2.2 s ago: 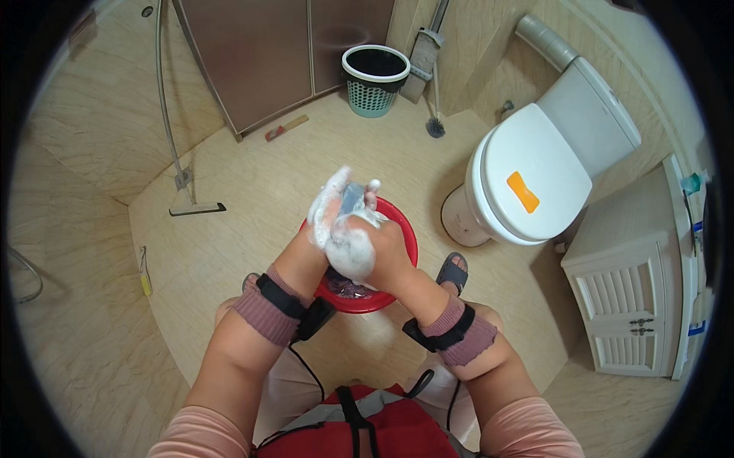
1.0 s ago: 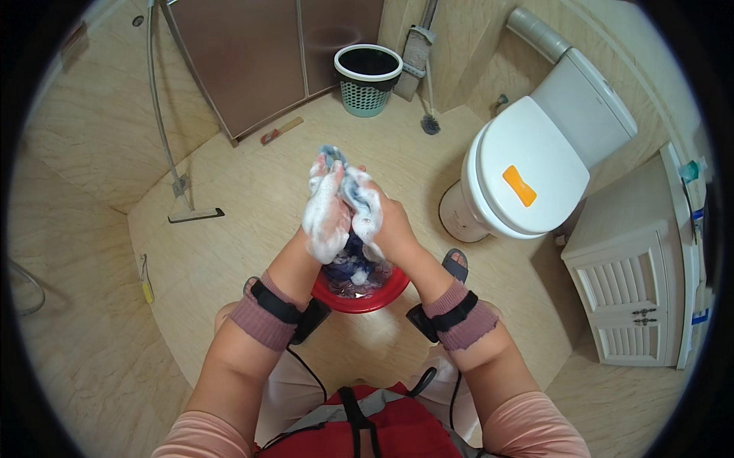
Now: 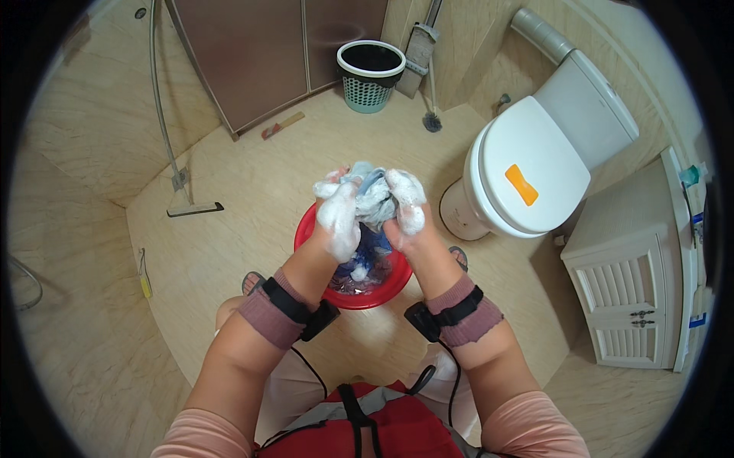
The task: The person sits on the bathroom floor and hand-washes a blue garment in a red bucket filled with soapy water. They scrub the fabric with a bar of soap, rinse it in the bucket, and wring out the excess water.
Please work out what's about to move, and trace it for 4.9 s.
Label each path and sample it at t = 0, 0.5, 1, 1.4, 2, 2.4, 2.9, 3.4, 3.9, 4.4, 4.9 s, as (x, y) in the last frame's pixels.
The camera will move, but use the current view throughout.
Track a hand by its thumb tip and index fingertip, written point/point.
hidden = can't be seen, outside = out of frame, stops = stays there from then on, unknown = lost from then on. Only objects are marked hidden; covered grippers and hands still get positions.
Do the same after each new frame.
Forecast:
light blue-gray soapy garment: (369, 192) (376, 200) (367, 200) (372, 212) (372, 225) (372, 225) (372, 225) hidden hidden hidden hidden
blue underwear with gray panel: (362, 248) (362, 248) (362, 248) (362, 248) (362, 248) (362, 248) (439, 249) (467, 260) (412, 227) (411, 201) (410, 196)
left hand: (358, 178)/(363, 166) (402, 213)/(393, 188) (387, 176)/(383, 181) (365, 163)/(375, 175) (348, 215)/(349, 223) (373, 260)/(373, 262) (349, 262)/(349, 252) (388, 208)/(381, 185) (327, 186)/(332, 183) (359, 180)/(371, 176) (409, 218)/(383, 157)
right hand: (389, 174)/(386, 173) (385, 166)/(359, 170) (375, 178)/(357, 174) (373, 179)/(362, 180) (400, 191)/(396, 185) (419, 196)/(411, 192) (409, 190)/(401, 190) (376, 237)/(370, 213) (385, 201)/(384, 192) (413, 166)/(394, 166) (404, 155)/(363, 167)

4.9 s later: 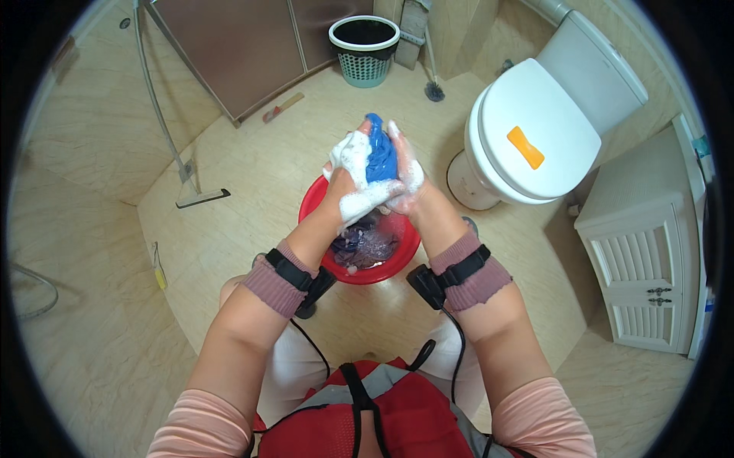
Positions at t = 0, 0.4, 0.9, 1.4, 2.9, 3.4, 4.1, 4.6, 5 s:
blue underwear with gray panel: (380, 155) (369, 159) (357, 164) (344, 163) (373, 158) (340, 152) (332, 132) (328, 142) (344, 137)
left hand: (402, 185)/(370, 125) (385, 158)/(375, 143) (344, 136)/(354, 145) (320, 130)/(353, 137) (362, 165)/(365, 163) (282, 113)/(307, 109) (252, 107)/(275, 89) (241, 111)/(255, 96) (281, 121)/(284, 109)
right hand: (392, 121)/(351, 137) (379, 131)/(353, 138) (358, 139)/(359, 166) (359, 148)/(356, 154) (404, 133)/(389, 133) (402, 140)/(402, 142) (401, 151)/(404, 140) (393, 164)/(400, 168) (416, 126)/(408, 127)

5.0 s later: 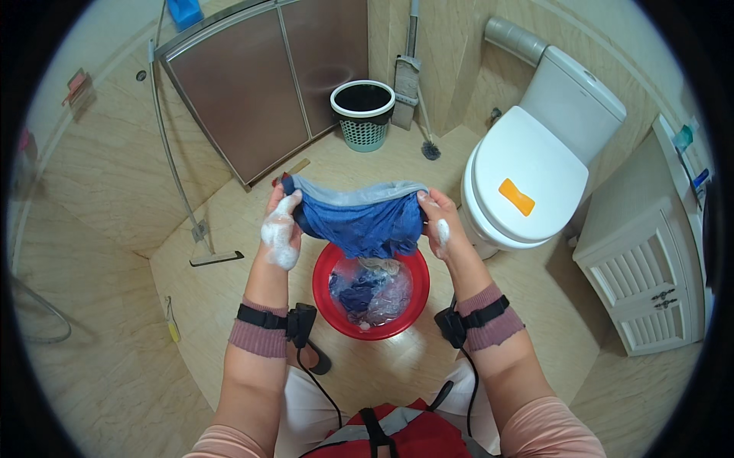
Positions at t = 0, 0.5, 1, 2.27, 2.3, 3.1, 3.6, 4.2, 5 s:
blue underwear with gray panel: (361, 215) (395, 231) (379, 229) (356, 216) (357, 216) (392, 227) (342, 227) (369, 233) (372, 238)
orange soap bar: (516, 197) (516, 197) (516, 197) (516, 197) (516, 197) (516, 197) (516, 197) (510, 191) (413, 196)
left hand: (298, 193)/(300, 181) (382, 239)/(390, 239) (357, 212)/(362, 215) (316, 191)/(343, 180) (317, 194)/(343, 182) (383, 238)/(394, 235) (314, 196)/(337, 181) (359, 210)/(374, 193) (395, 231)/(401, 212)
right hand: (418, 193)/(411, 194) (399, 200)/(392, 194) (403, 212)/(397, 193) (387, 214)/(382, 202) (387, 215)/(386, 199) (402, 233)/(394, 189) (369, 254)/(360, 232) (502, 199)/(516, 183) (411, 217)/(415, 182)

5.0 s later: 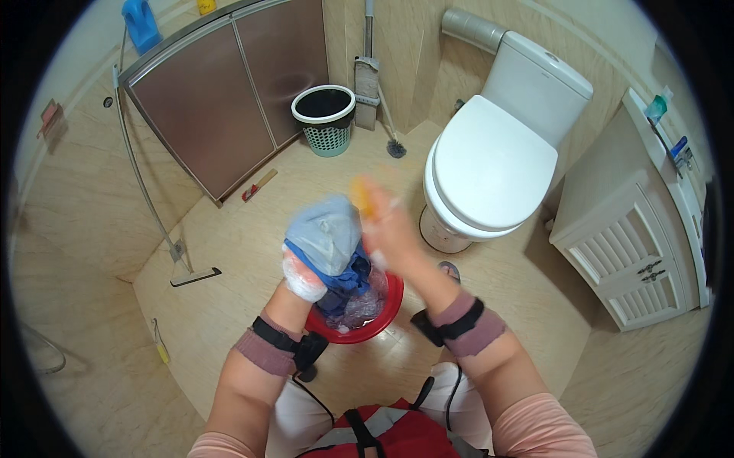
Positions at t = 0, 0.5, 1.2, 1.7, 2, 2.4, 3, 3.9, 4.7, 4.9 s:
blue underwear with gray panel: (329, 244) (348, 237) (324, 261) (326, 227) (320, 251) (303, 247) (318, 260) (319, 249) (328, 267) (306, 253)
orange soap bar: (364, 198) (286, 247) (323, 217) (286, 255) (368, 221) (312, 229) (317, 222) (375, 202) (332, 240) (317, 258)
left hand: (351, 234)/(356, 215) (300, 240)/(315, 207) (327, 256)/(345, 218) (281, 245)/(309, 216) (342, 250)/(350, 223) (294, 245)/(321, 207) (299, 246)/(335, 211) (336, 244)/(352, 229) (326, 234)/(339, 228) (320, 235)/(329, 232)
right hand: (368, 219)/(369, 183) (295, 261)/(304, 215) (329, 220)/(332, 193) (306, 263)/(298, 239) (373, 192)/(369, 191) (319, 242)/(320, 207) (324, 237)/(323, 200) (365, 205)/(373, 186) (328, 242)/(333, 209) (320, 280)/(312, 245)

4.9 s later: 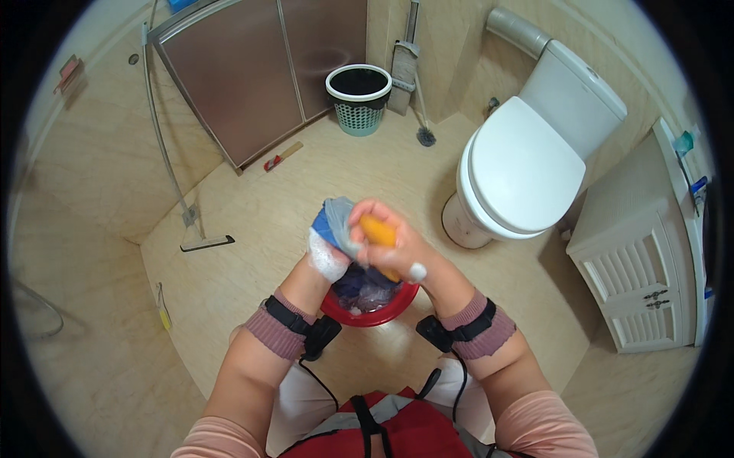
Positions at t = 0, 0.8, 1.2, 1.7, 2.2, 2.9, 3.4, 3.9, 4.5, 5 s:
blue underwear with gray panel: (339, 231) (373, 223) (375, 220) (368, 249) (368, 226) (344, 234) (336, 240) (334, 226) (328, 233) (353, 240)
orange soap bar: (381, 237) hidden hidden hidden hidden (396, 217) (374, 236) (361, 255) hidden hidden
left hand: (351, 214)/(361, 212) (385, 234)/(380, 194) (386, 235)/(383, 196) (397, 239)/(397, 203) (356, 237)/(361, 200) (379, 220)/(374, 206) (324, 200)/(352, 205) (349, 220)/(373, 216) (358, 234)/(370, 204) (384, 242)/(389, 206)
right hand: (356, 261)/(352, 223) (332, 246)/(330, 201) (336, 247)/(328, 204) (366, 206)/(374, 175) (335, 242)/(336, 202) (373, 214)/(381, 207) (347, 223)/(352, 223) (333, 264)/(332, 239) (339, 231)/(346, 190) (372, 198)/(387, 167)

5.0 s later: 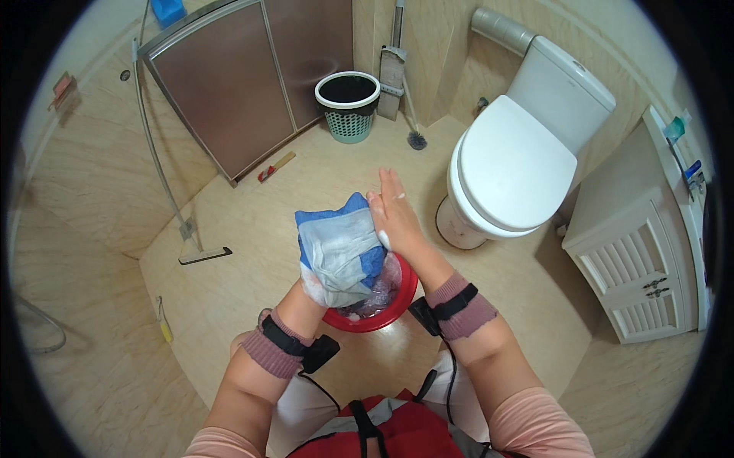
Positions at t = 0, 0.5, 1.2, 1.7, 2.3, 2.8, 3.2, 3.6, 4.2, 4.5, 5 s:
blue underwear with gray panel: (341, 248) (322, 246) (346, 250) (341, 251) (328, 263) (385, 250) (379, 251) (352, 250) (327, 254) (327, 256) (362, 284)
left hand: (371, 249)/(374, 214) (358, 239)/(356, 207) (379, 243)/(390, 219) (369, 252)/(376, 214) (318, 246)/(334, 237) (350, 252)/(337, 231) (343, 224)/(351, 230) (326, 214)/(335, 212) (332, 213)/(348, 226) (332, 215)/(347, 232) (338, 216)/(354, 232)
right hand: (357, 207)/(370, 175) (331, 243)/(331, 208) (520, 186)/(520, 186) (407, 212)/(409, 191) (394, 224)/(389, 213) (405, 202)/(394, 204) (434, 193)/(424, 192) (366, 218)/(366, 211) (313, 261)/(330, 253) (323, 246)/(338, 248) (334, 229)/(347, 232)

